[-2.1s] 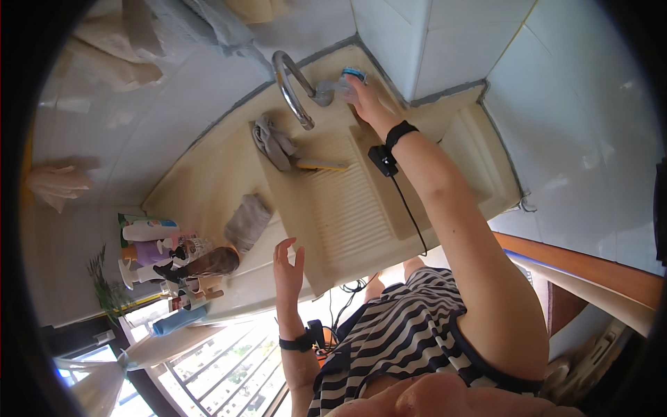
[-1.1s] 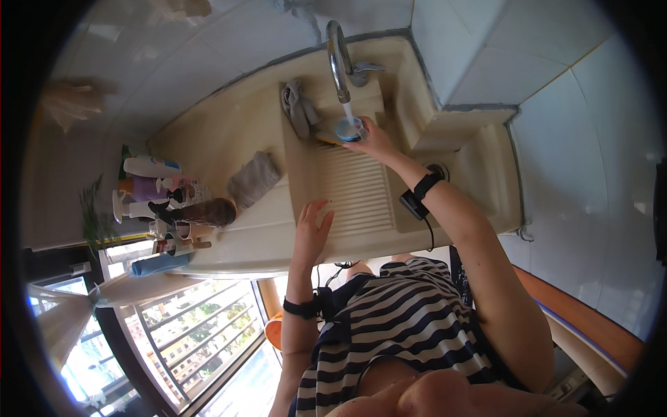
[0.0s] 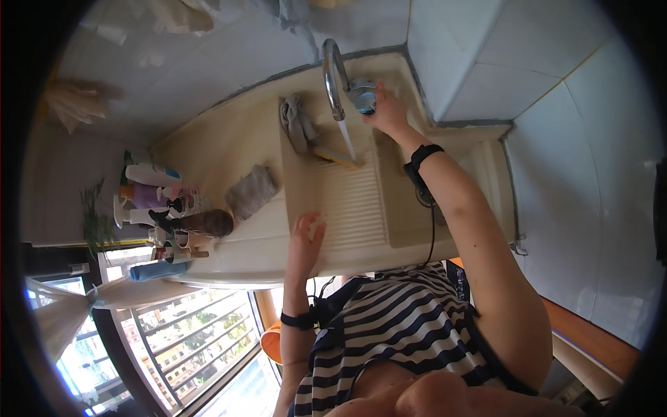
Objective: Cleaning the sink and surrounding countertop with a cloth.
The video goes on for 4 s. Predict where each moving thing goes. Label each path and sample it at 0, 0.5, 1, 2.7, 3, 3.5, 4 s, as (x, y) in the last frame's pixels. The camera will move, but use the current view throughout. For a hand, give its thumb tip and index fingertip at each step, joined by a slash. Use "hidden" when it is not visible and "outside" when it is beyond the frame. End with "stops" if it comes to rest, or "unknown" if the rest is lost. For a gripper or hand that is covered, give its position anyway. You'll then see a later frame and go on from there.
clear plastic cup with blue rim: (366, 101) (388, 129) (416, 124) (481, 141) (447, 132) (412, 183) (338, 96)
left hand: (322, 223)/(316, 213) (326, 221)/(322, 209) (342, 222)/(341, 210) (350, 225)/(347, 214) (342, 229)/(339, 216) (309, 237)/(304, 225) (284, 257)/(278, 248)
right hand: (366, 114)/(375, 86) (379, 133)/(395, 113) (406, 106)/(412, 111) (471, 133)/(490, 125) (437, 123)/(462, 131) (403, 172)/(427, 176) (331, 101)/(347, 86)

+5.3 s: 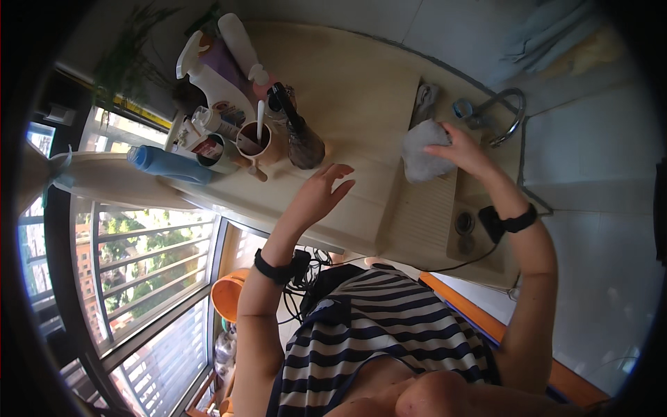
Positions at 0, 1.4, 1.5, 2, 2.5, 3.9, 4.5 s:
folded grey cloth: (426, 151) outside (347, 20) (224, 7) (226, 28) (294, 43) (243, 36)
left hand: (351, 182)/(350, 169) (344, 101)/(346, 69) (319, 100)/(320, 71) (231, 42)/(228, 17) (244, 40)/(242, 20) (245, 44)/(241, 34) (245, 45)/(241, 33)
right hand: (427, 144)/(430, 122) outside outside (226, 12)/outside (225, 34)/(224, 34) (295, 44)/(295, 43) (248, 32)/(243, 25)

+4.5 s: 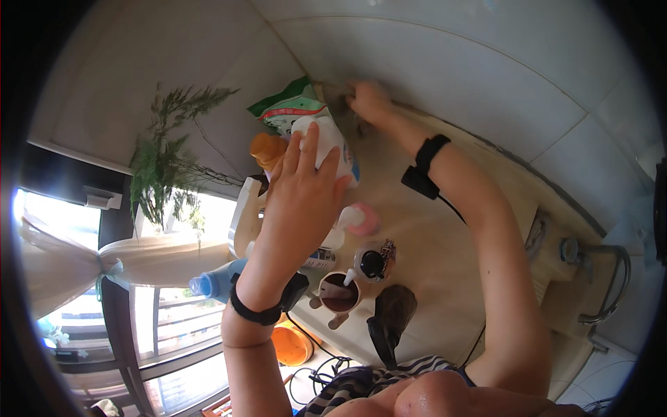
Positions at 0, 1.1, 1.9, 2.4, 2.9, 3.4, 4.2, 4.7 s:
folded grey cloth: (349, 104) (452, 132) (351, 86) (476, 132) (511, 157) (491, 151) (531, 168) (524, 168)
left hand: (349, 171)/(343, 146) (354, 193)/(349, 155) (334, 263)/(330, 218) (343, 363)/(331, 342) (469, 364)/(487, 340) (493, 257)/(487, 232) (499, 262)/(493, 237) (503, 264)/(496, 237)
right hand: (356, 99)/(348, 87) (460, 141)/(449, 126) (339, 90)/(334, 83) (477, 137)/(464, 122) (517, 160)/(501, 142) (491, 157)/(482, 142) (526, 173)/(521, 166) (524, 166)/(519, 155)

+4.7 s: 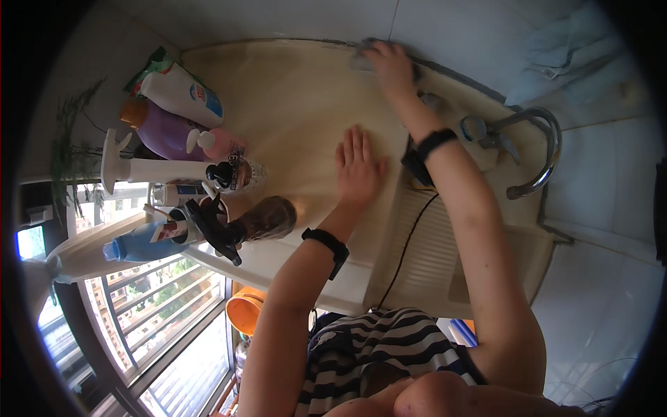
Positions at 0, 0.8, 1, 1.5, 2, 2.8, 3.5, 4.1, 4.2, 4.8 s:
folded grey cloth: (377, 57) (318, 61) (316, 74) (242, 66) (362, 77) (366, 179) (351, 88) (378, 119) (376, 112) (393, 134)
left hand: (384, 155)/(363, 129) (387, 154)/(366, 127) (390, 155)/(368, 128) (391, 169)/(395, 151) (385, 155)/(365, 129) (371, 207)/(363, 185) (358, 99)/(341, 78) (380, 127)/(378, 112) (384, 118)/(383, 104) (397, 152)/(389, 135)
right hand: (375, 55)/(368, 48) (329, 64)/(314, 55) (309, 85)/(295, 68) (228, 76)/(231, 67) (352, 88)/(339, 77) (359, 193)/(347, 177) (340, 91)/(332, 73) (362, 135)/(372, 113) (365, 125)/(376, 103) (379, 153)/(387, 130)

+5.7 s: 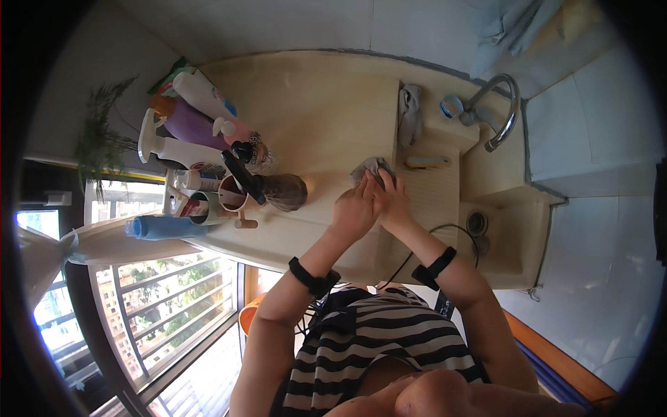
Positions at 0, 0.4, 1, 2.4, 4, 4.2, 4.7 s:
folded grey cloth: (373, 175) (368, 108) (361, 112) (377, 94) (389, 85) (356, 128) (363, 92)
left hand: (379, 192)/(372, 168) (370, 116)/(359, 95) (363, 187)/(354, 160) (368, 185)/(361, 161) (365, 184)/(361, 160) (364, 185)/(358, 162) (368, 185)/(360, 169)
right hand: (370, 191)/(369, 170) (362, 122)/(361, 99) (356, 122)/(355, 102) (368, 97)/(372, 83) (378, 88)/(385, 75) (355, 136)/(351, 118) (357, 108)/(355, 91)

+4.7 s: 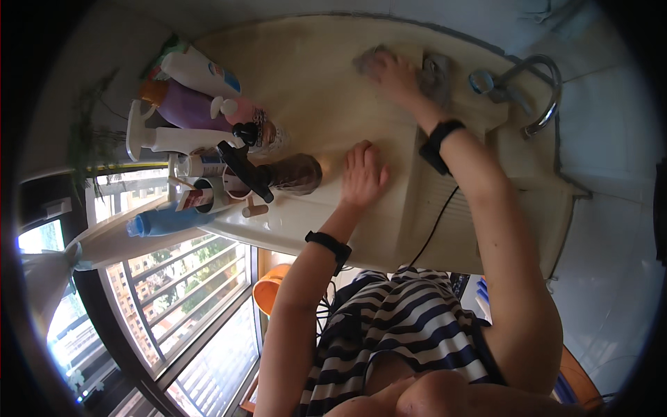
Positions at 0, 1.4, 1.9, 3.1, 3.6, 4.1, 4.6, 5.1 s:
folded grey cloth: (377, 63) (463, 193) (482, 199) (349, 46) (426, 33) (383, 27) (364, 23) (302, 24)
left hand: (385, 166)/(376, 148) (424, 200)/(420, 184) (466, 180)/(462, 175) (350, 55)/(342, 36) (422, 49)/(433, 35) (380, 39)/(387, 27) (375, 38)/(382, 21) (311, 31)/(311, 16)
right hand: (371, 79)/(368, 61) (481, 170)/(459, 172) (510, 190)/(489, 176) (467, 160)/(448, 162) (491, 197)/(478, 199) (485, 200)/(473, 201) (459, 174)/(471, 161) (464, 168)/(473, 160)

